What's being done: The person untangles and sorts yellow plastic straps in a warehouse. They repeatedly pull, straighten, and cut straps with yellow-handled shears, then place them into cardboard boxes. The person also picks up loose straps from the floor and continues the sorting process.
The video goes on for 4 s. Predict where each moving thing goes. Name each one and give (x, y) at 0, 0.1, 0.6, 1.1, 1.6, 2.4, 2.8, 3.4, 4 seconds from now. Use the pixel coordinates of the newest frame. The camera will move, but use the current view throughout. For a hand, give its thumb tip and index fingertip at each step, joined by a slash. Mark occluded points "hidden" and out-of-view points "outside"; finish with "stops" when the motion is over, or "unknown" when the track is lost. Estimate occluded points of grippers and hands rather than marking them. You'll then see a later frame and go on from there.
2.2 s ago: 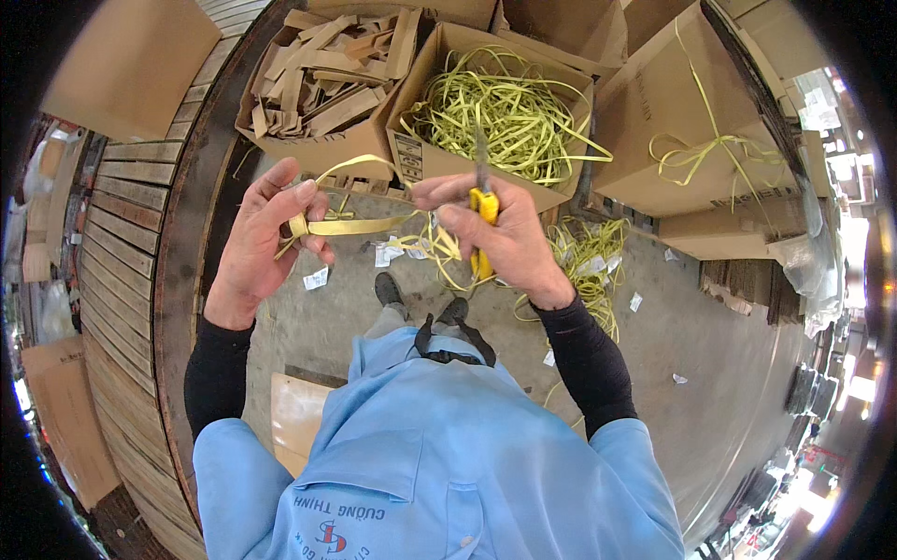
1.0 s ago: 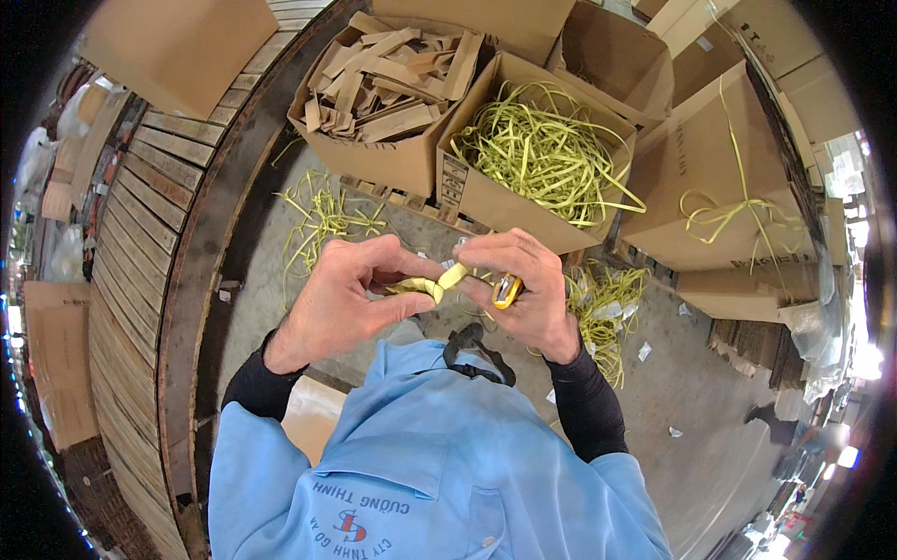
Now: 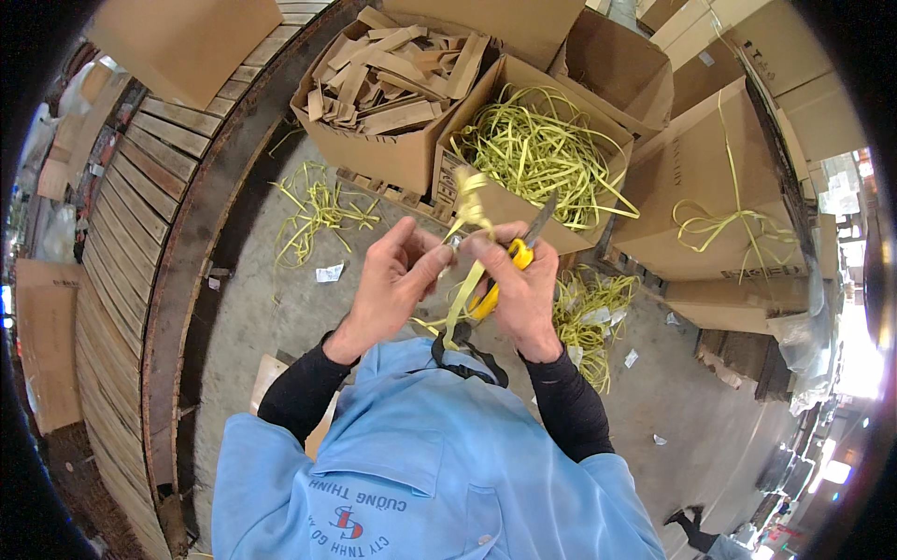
yellow-handled shears: (516, 259) (541, 249) (526, 246) (534, 273) (555, 289) (549, 309) (546, 318) outside outside
long yellow plastic strap: (469, 217) (506, 207) (511, 209) (481, 231) (477, 260) (404, 376) (404, 239) (521, 259) (226, 51)
left hand: (447, 257)/(438, 256) (449, 263)/(435, 275) (465, 253)/(460, 266) (442, 256)/(423, 265) (442, 270)/(424, 275) (367, 356)/(366, 355) (391, 279)/(383, 301) (307, 318)/(311, 331) (333, 299)/(346, 315)
right hand: (482, 240)/(483, 243) (506, 228)/(506, 226) (495, 230)/(501, 220) (514, 281)/(540, 244) (520, 293)/(531, 268) (650, 261)/(652, 243) (549, 295)/(537, 273) outside outside

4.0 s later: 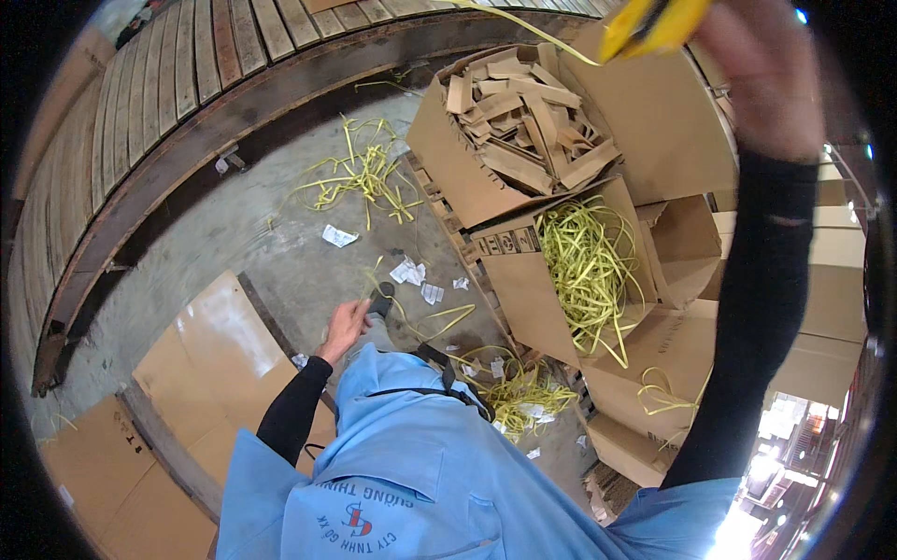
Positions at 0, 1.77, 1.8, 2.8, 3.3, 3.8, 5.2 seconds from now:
yellow-handled shears: (656, 21) outside outside (410, 551) (432, 462) (352, 500) (519, 550)
long yellow plastic strap: (540, 35) outside outside outside outside outside hidden
looped yellow plastic strap: hidden (423, 485) (423, 485) (423, 485) (426, 482) (365, 513) hidden
left hand: (367, 301)/(367, 321) (494, 366)/(475, 366) (498, 387)/(478, 389) (468, 453)/(464, 449) (428, 429)/(434, 419) (441, 439)/(446, 432) (507, 476)/(504, 478)
right hand: (742, 43)/(718, 48) outside outside (416, 550)/(412, 551) (434, 462)/(433, 466) (365, 507)/(361, 508) (516, 548)/(517, 545)

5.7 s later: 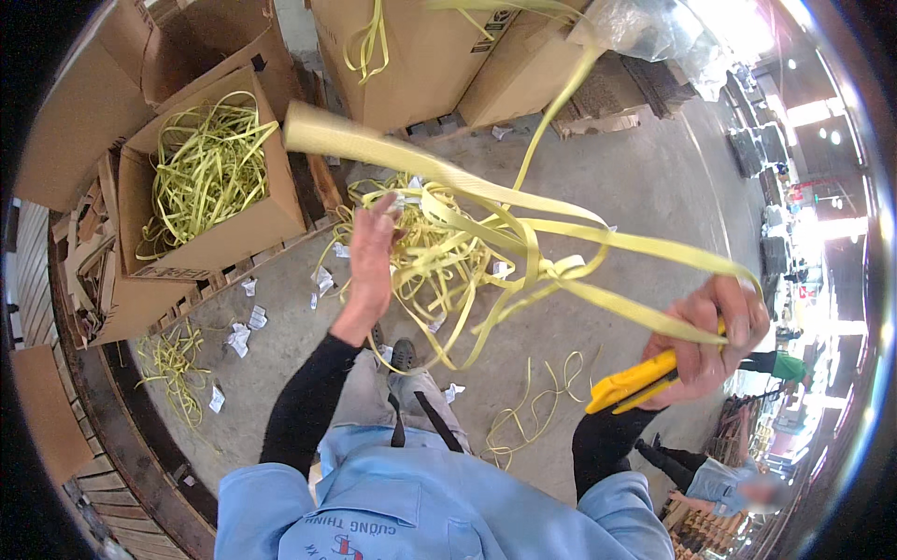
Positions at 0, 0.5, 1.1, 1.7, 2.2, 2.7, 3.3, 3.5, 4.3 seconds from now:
yellow-handled shears: (656, 372) (719, 396) (498, 315) (362, 304) (155, 259) (110, 279) stops
tangled, knotted yellow strapping: (505, 238) (522, 298) (140, 447) hidden (140, 413) (141, 414) (104, 432) (122, 455) (148, 548)
left hand: (386, 219)/(395, 204) (430, 288)/(428, 275) unknown
right hand: (766, 307)/(753, 325) (798, 332)/(796, 326) (504, 280)/(492, 286) (353, 275)/(349, 280) (150, 240)/(146, 248) (106, 277)/(114, 282) (104, 346)/(95, 328) (124, 434)/(92, 422) (117, 402)/(94, 373)

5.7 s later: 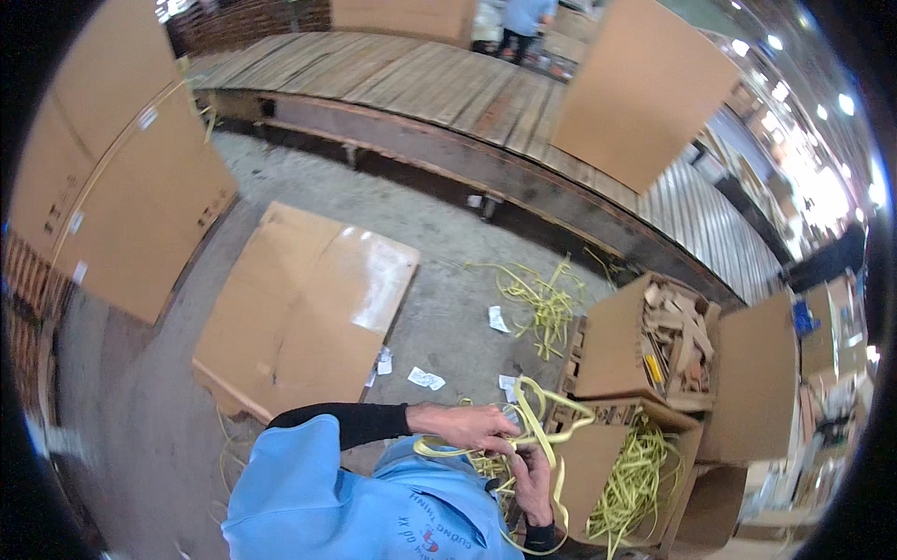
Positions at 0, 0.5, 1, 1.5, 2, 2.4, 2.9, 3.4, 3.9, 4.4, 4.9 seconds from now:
tangled, knotted yellow strapping: (533, 434) (498, 430) (518, 463) (520, 483) (516, 475) (521, 466) (523, 485) (540, 484) (566, 492) (600, 496) (597, 469)
left hand: (511, 452)/(500, 443) (476, 451)/(471, 442) (471, 463)/(473, 457) (470, 473)/(471, 468) (472, 471)/(475, 466) (481, 464)/(483, 458) (498, 481)/(491, 471) (531, 476)/(523, 479) (541, 445)/(529, 438) (555, 401)/(538, 402) (647, 399)/(671, 395)
right hand: (512, 456)/(512, 448) (478, 462)/(476, 458) (482, 480)/(480, 471) (483, 494)/(482, 491) (477, 492)/(477, 490) (479, 484)/(477, 485) (492, 491)/(490, 492) (521, 481)/(500, 473) (584, 499)/(585, 488) outside/(654, 557) (593, 455)/(614, 434)

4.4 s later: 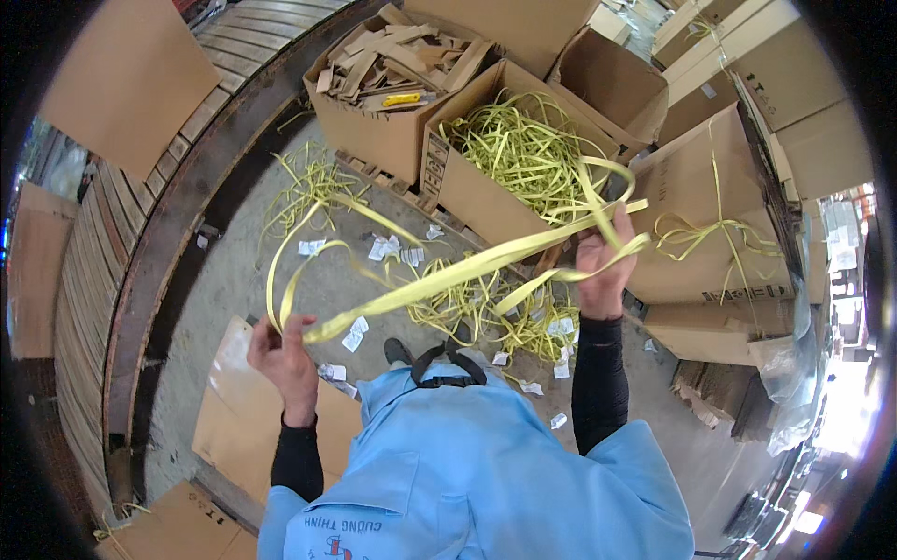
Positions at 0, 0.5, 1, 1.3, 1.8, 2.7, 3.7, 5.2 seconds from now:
tangled, knotted yellow strapping: (448, 277) (375, 302) (311, 308) (406, 234) (474, 366) (661, 312) (561, 293) (592, 403)
left hand: (298, 309)/(292, 334) (204, 301)/(188, 275) (134, 299)/(140, 313) (166, 305)/(170, 310) (196, 309)/(200, 311) (578, 322)/(568, 325) (509, 220)/(510, 212) (587, 415)/(586, 401)
right hand: (626, 206)/(614, 200) (398, 259)/(388, 219) (452, 314)/(438, 312) (704, 227)/(695, 221) (832, 358)/(831, 345) (805, 310)/(786, 296) (572, 392)/(577, 391) (568, 418)/(575, 418)

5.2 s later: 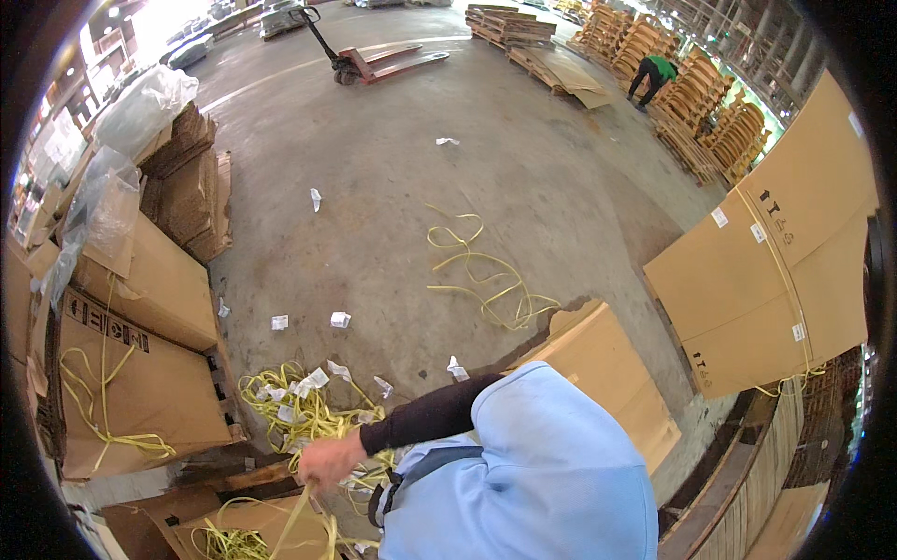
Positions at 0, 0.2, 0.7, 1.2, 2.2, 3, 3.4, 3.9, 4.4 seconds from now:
tangled, knotted yellow strapping: (297, 511) (306, 477) (284, 508) (244, 558) outside outside outside outside outside
white paper label: hidden hidden hidden hidden outside (336, 498) hidden hidden hidden
left hand: (309, 527)/(304, 530) (291, 533)/(287, 535) (304, 521)/(291, 521) outside unknown
right hand: (324, 494)/(317, 480) (335, 416)/(335, 407) (304, 512)/(297, 505) (308, 495)/(307, 488) outside/(302, 545) (319, 499)/(312, 499) (334, 461)/(301, 440) outside (269, 515)/(261, 518)

